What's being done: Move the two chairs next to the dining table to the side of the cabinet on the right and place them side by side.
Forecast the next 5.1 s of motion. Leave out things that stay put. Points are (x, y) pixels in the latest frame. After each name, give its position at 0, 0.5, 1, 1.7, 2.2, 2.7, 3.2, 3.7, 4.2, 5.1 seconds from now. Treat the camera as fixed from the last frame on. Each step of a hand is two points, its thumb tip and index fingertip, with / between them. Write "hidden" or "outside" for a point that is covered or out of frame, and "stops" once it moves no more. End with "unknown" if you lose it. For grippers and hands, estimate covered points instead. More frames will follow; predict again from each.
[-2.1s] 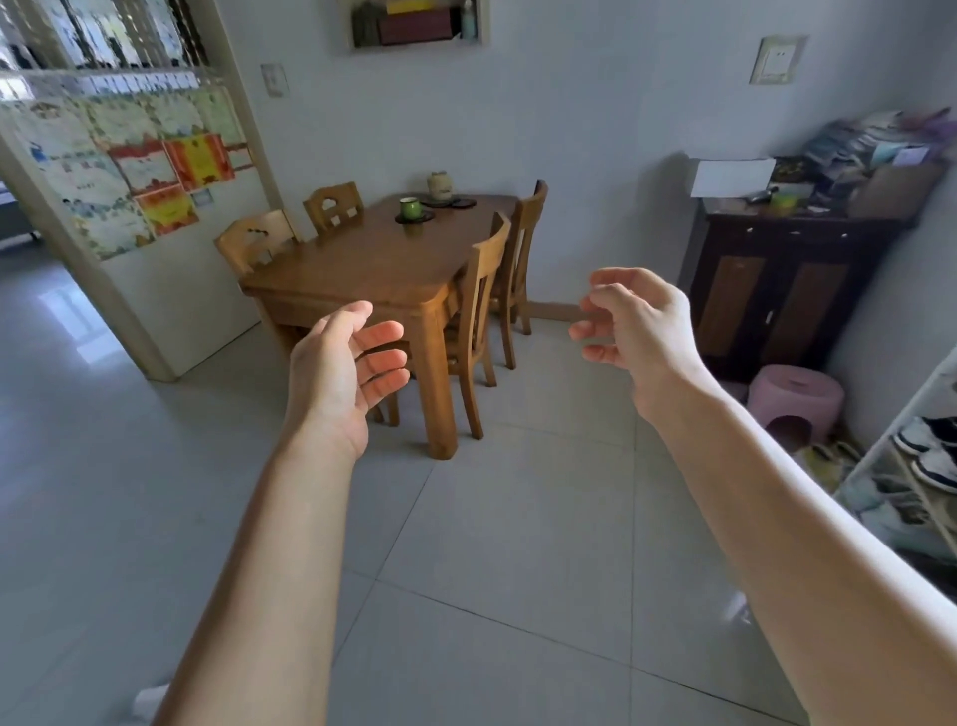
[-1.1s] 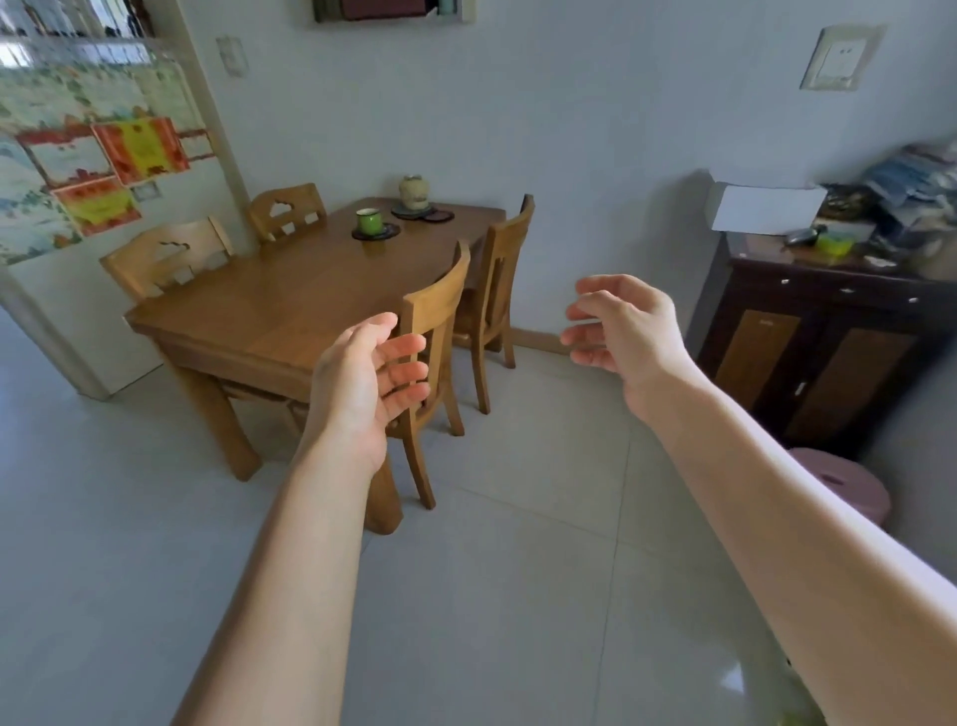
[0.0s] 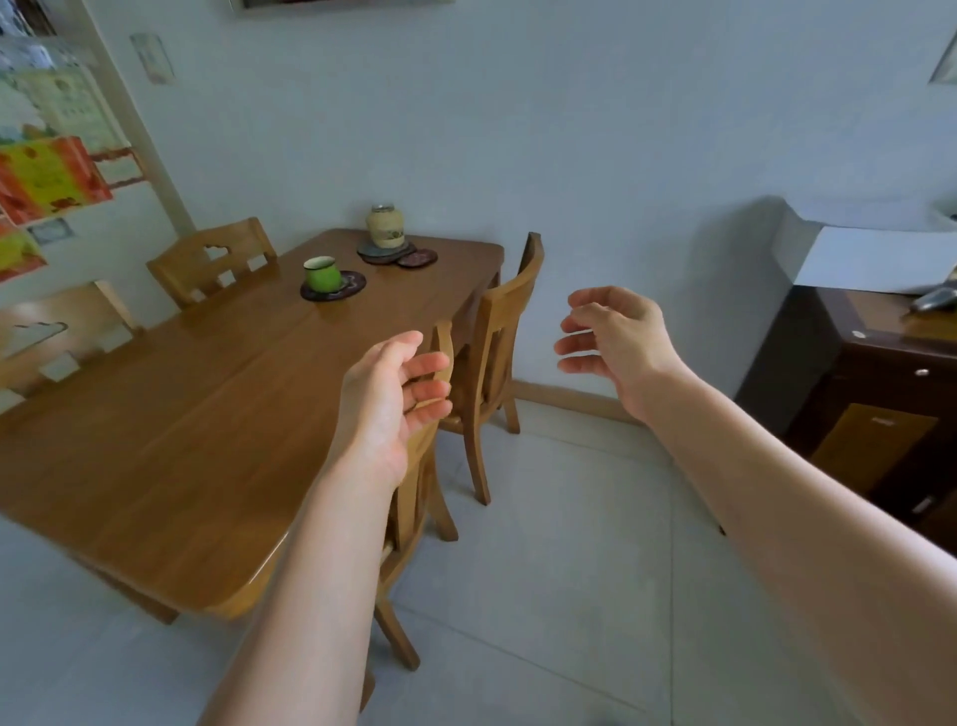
wooden dining chair: (492, 359) (492, 359) (492, 359) (511, 345) (516, 352) (551, 370) (603, 395) (637, 409) (664, 423) (659, 416)
left hand: (412, 335)/(419, 333) (508, 260)/(512, 262) (517, 260)/(520, 261) (512, 293)/(509, 267) (524, 299)/(521, 269) (609, 313)/(606, 278) (703, 345)/(703, 298) (781, 349)/(770, 309) (831, 358)/(816, 316) (800, 330)/(781, 318)
right hand: (578, 314)/(567, 308) (598, 242)/(594, 236) (583, 240)/(579, 237) (524, 269)/(529, 272) (535, 273)/(541, 272) (616, 275)/(619, 273) (705, 297)/(707, 292) (770, 303)/(769, 298) (814, 310)/(811, 302) (760, 296)/(753, 290)

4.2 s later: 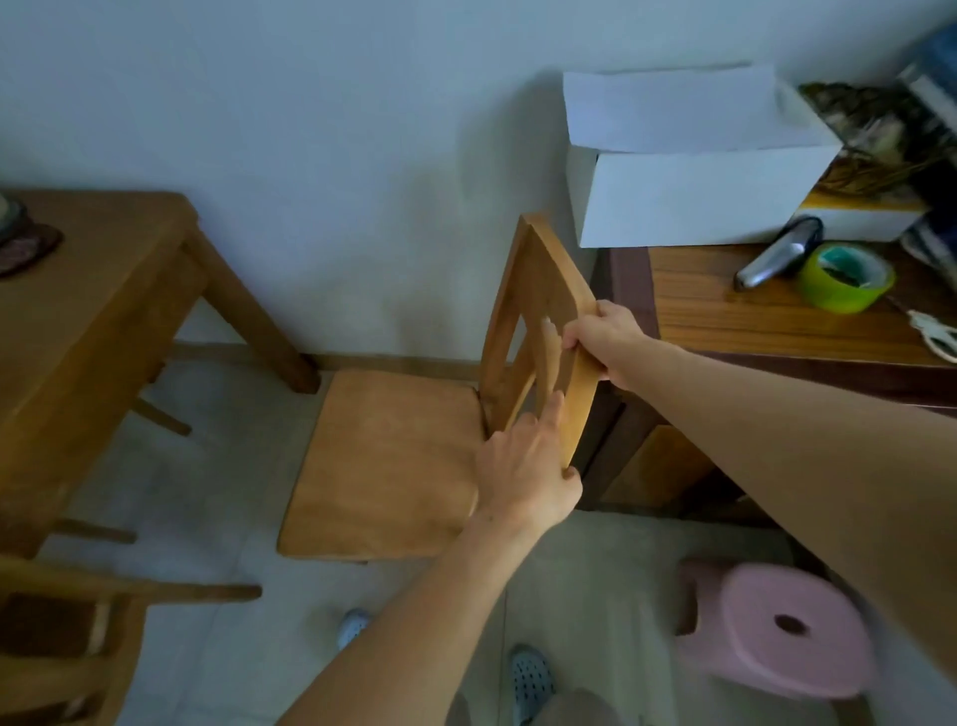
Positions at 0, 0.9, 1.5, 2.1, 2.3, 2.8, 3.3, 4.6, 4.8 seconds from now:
wooden dining chair: (67, 644) (67, 644) (67, 644) (114, 644) (122, 647) (153, 664) (227, 695) outside outside
left hand: (576, 456)/(556, 375) (497, 451)/(484, 405) outside outside outside outside outside unknown
right hand: (566, 343)/(570, 318) (462, 345)/(462, 323) outside outside outside outside outside outside outside

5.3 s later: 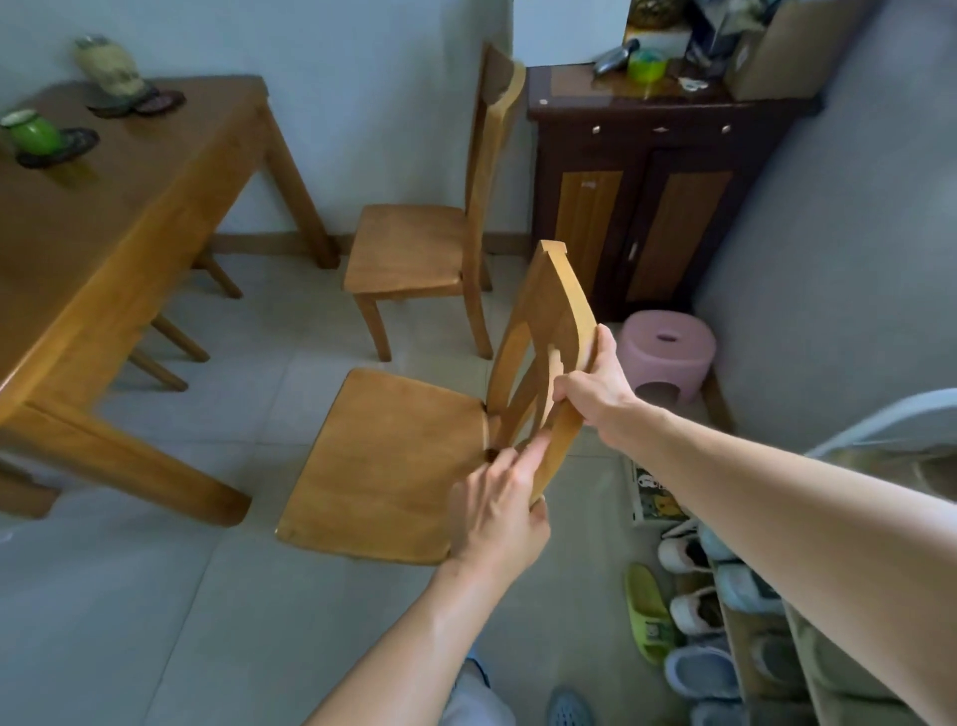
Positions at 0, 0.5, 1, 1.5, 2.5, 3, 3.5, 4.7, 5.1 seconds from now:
wooden dining chair: (452, 237) (452, 237) (452, 237) (452, 237) (452, 237) (452, 237) (452, 237) (469, 233) (475, 244)
wooden dining chair: (467, 434) (506, 458) (544, 491) (556, 492) (594, 529) stops
left hand: (539, 501)/(549, 419) (637, 534)/(648, 451) (767, 561)/(764, 491) (830, 566)/(803, 491) outside/(11, 411) (6, 329)/(26, 322) (206, 168)/(218, 167) (515, 81)/(514, 106) (521, 111)/(519, 105)
right hand: (554, 390)/(589, 326) (639, 414)/(662, 352) (727, 425)/(746, 363) (750, 414)/(794, 362) (203, 354)/(177, 344) (221, 284)/(222, 269) (349, 184)/(370, 175) (486, 120)/(507, 114) (483, 132)/(508, 125)

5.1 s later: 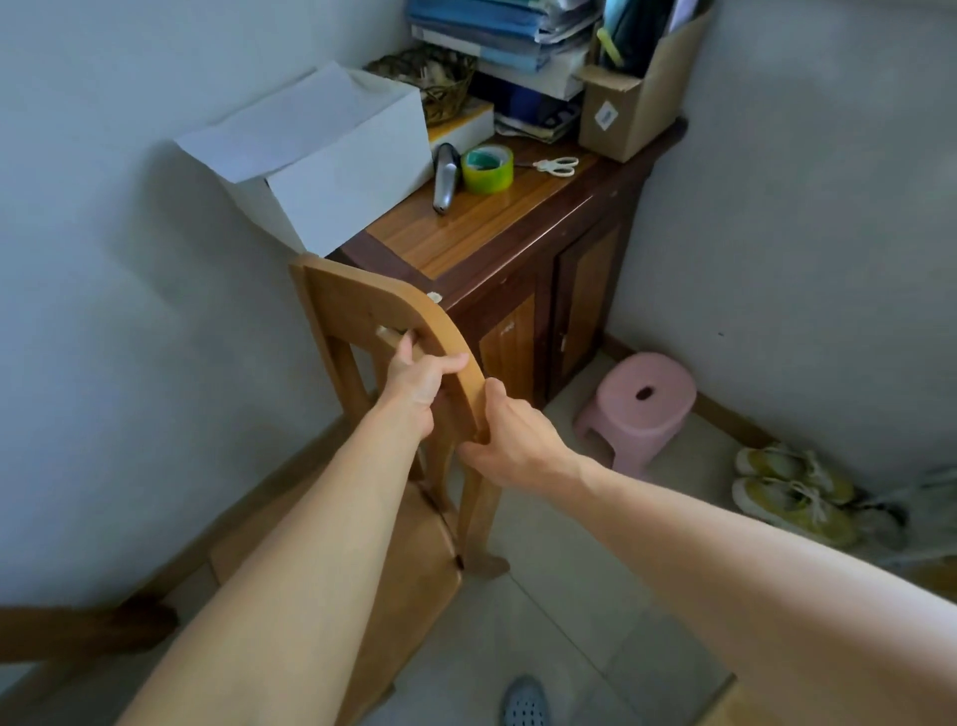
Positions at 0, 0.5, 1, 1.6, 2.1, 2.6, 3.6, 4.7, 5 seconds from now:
wooden dining chair: (426, 494) (511, 543) (593, 567) (620, 549) (657, 530) (647, 511) (638, 507) (631, 502) (633, 496)
left hand: (466, 356)/(423, 334) (620, 437)/(548, 390) (763, 437)/(660, 390) (828, 409)/(719, 366) (896, 380)/(773, 350) outside/(848, 387) outside/(861, 422) outside/(883, 403) outside/(885, 401)
right hand: (461, 444)/(479, 398) (628, 554)/(653, 510) (821, 544)/(831, 504) (893, 518)/(937, 492) (941, 490)/outside outside outside outside (952, 435)/outside

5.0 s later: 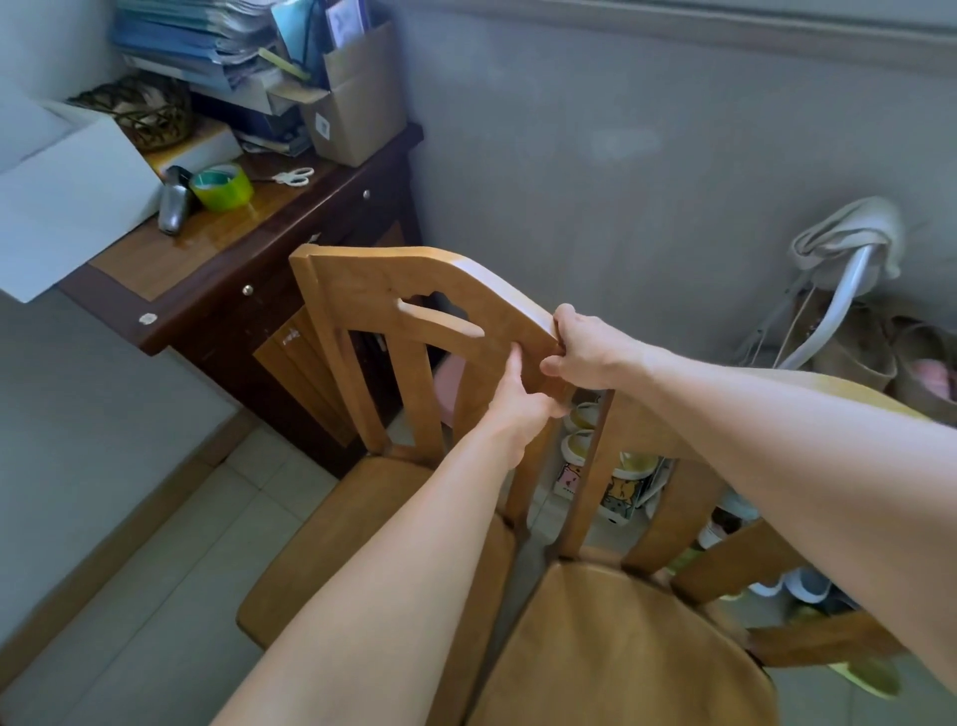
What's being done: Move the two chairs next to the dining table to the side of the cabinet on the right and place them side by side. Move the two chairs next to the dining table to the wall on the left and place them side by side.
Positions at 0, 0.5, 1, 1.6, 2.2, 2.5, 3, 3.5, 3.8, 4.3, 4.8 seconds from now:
wooden dining chair: (414, 472) (403, 478) (415, 523) (415, 523) (415, 523) (415, 523) (415, 523) (415, 523) (415, 523) hidden hidden
left hand: (566, 402)/(517, 342) (535, 388)/(503, 362) (375, 474)/(356, 448) outside unknown
right hand: (540, 359)/(554, 335) (546, 358)/(554, 318) (442, 415)/(415, 394) outside unknown

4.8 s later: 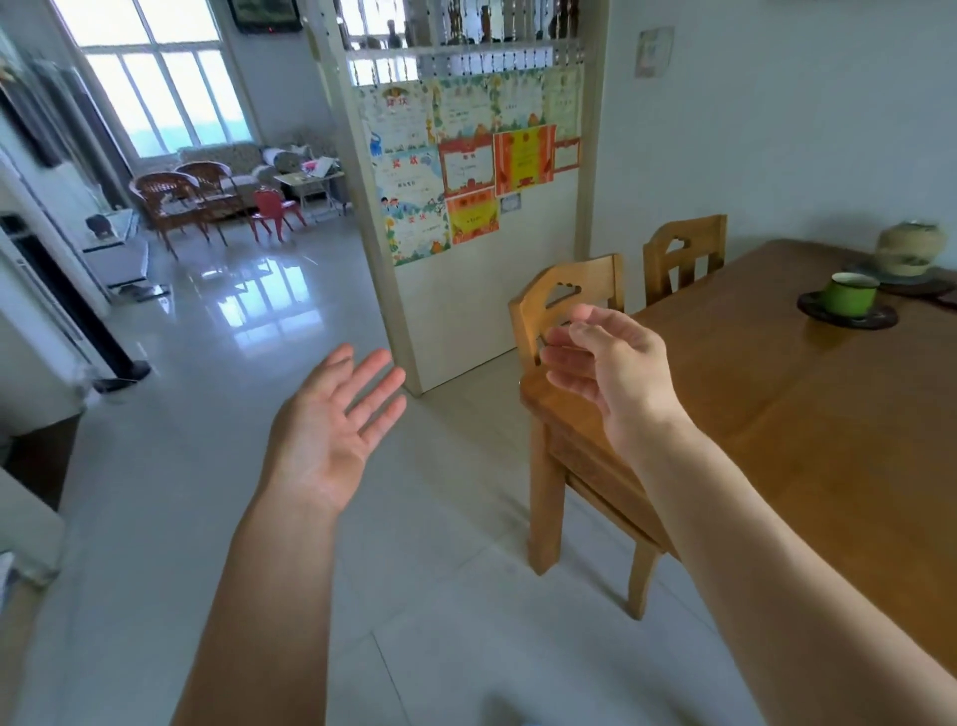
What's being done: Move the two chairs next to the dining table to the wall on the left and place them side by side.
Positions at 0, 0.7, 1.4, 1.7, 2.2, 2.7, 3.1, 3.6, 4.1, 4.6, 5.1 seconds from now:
wooden dining chair: (685, 259) (685, 259) (685, 259) (685, 259) (685, 259) (685, 259) (685, 259) (685, 259) (675, 261) (679, 261) (652, 250)
left hand: (353, 359)/(360, 342) (341, 250)/(346, 244) (336, 177)/(342, 176) (383, 159)/(389, 159) (474, 141)/(480, 141) (556, 160)/(562, 160) (602, 159)/(610, 162) (652, 194)/(658, 199) (680, 231)/(685, 221) (675, 235)/(685, 221) (649, 221)/(659, 214)
right hand: (577, 328)/(566, 316) (472, 231)/(465, 224) (428, 179)/(423, 172) (455, 162)/(454, 156) (524, 151)/(525, 146) (591, 160)/(592, 156) (623, 160)/(626, 159) (674, 205)/(679, 204) (648, 239)/(667, 249) (650, 247)/(665, 246) (623, 234)/(637, 235)

